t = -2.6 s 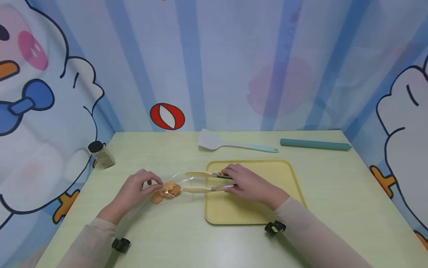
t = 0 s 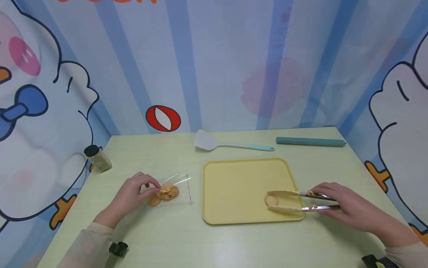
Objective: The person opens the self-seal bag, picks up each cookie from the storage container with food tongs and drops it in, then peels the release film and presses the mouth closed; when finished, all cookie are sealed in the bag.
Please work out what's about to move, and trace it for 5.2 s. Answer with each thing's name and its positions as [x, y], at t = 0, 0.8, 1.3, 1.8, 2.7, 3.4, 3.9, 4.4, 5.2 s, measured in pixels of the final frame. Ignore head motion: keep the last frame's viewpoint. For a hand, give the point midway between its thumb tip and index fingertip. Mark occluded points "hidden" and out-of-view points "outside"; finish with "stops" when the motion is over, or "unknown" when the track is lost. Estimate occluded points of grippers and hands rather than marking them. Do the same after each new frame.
yellow and steel food tongs: [306, 203] [259, 194] [227, 183] [212, 182] [202, 185] [199, 187] [229, 181] [280, 171] [335, 179]
round pale cookie: [271, 201] [227, 195] [197, 185] [186, 188] [176, 189] stops
right hand: [303, 197] [261, 187] [232, 178] [218, 177] [210, 179] [208, 180] [235, 177] [278, 171] [329, 179]

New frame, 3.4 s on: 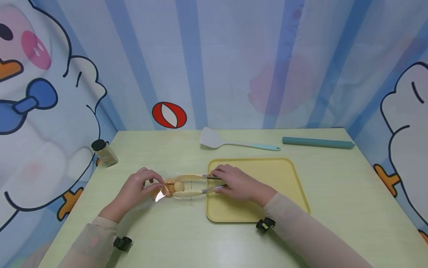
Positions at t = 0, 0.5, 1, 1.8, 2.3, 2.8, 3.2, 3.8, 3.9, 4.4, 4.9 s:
yellow and steel food tongs: [205, 185] [236, 180] [288, 172] [343, 182] [349, 188] [348, 188] stops
left hand: [166, 180] [167, 181] [167, 182] [167, 181] [167, 181] [166, 182] [167, 181] [168, 182] [168, 182] [169, 181] [179, 174]
right hand: [213, 178] [240, 177] [284, 171] [336, 181] [339, 187] [336, 181] [317, 172] [264, 167] [256, 168] [223, 172] [200, 174]

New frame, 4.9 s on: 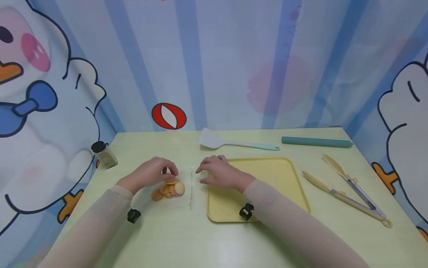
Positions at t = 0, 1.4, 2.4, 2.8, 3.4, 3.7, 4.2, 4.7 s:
thin release film strip: [192, 191] [192, 190] [191, 191] [193, 188] [196, 195] [197, 203] [193, 230] [218, 237]
right hand: [200, 174] [193, 173] [195, 173] [201, 174] [209, 192] [209, 203] [211, 216] [235, 227]

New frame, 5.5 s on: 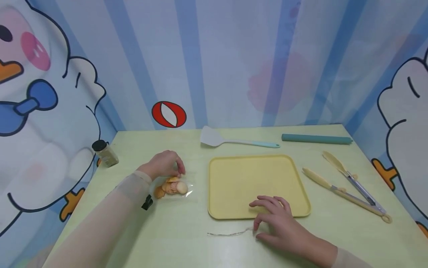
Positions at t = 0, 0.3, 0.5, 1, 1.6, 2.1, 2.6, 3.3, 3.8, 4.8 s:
clear self-seal bag of cookies: [171, 189] [170, 188] [171, 188] [171, 189] [171, 189] [171, 187] [168, 189] [164, 191] [165, 191] [177, 162]
round pale cookie: [182, 188] [182, 188] [182, 188] [182, 188] [182, 188] [182, 183] [177, 176] [173, 175] [172, 179] [184, 159]
left hand: [184, 172] [184, 172] [184, 172] [185, 172] [184, 170] [179, 166] [165, 172] [158, 172] [157, 171] [155, 152]
right hand: [253, 227] [257, 220] [253, 212] [241, 187] [231, 173] [216, 172] [200, 175] [186, 174] [187, 172] [197, 149]

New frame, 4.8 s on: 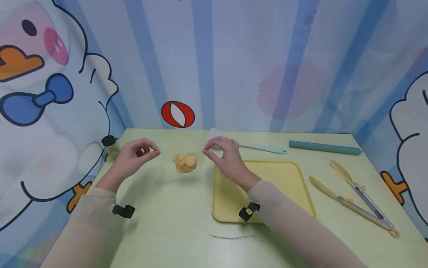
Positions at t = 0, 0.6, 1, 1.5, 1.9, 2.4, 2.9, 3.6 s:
clear self-seal bag of cookies: [184, 162] [186, 165] [188, 168] [188, 171] [189, 171] [188, 170] [188, 173] [185, 185]
round pale cookie: [191, 159] [193, 165] [194, 169] [196, 174] [197, 172] [196, 172] [196, 174] [194, 187]
left hand: [163, 151] [166, 155] [168, 156] [168, 156] [167, 157] [169, 156] [176, 161] [172, 168]
right hand: [204, 150] [206, 154] [208, 154] [209, 155] [210, 155] [207, 157] [203, 161] [204, 169]

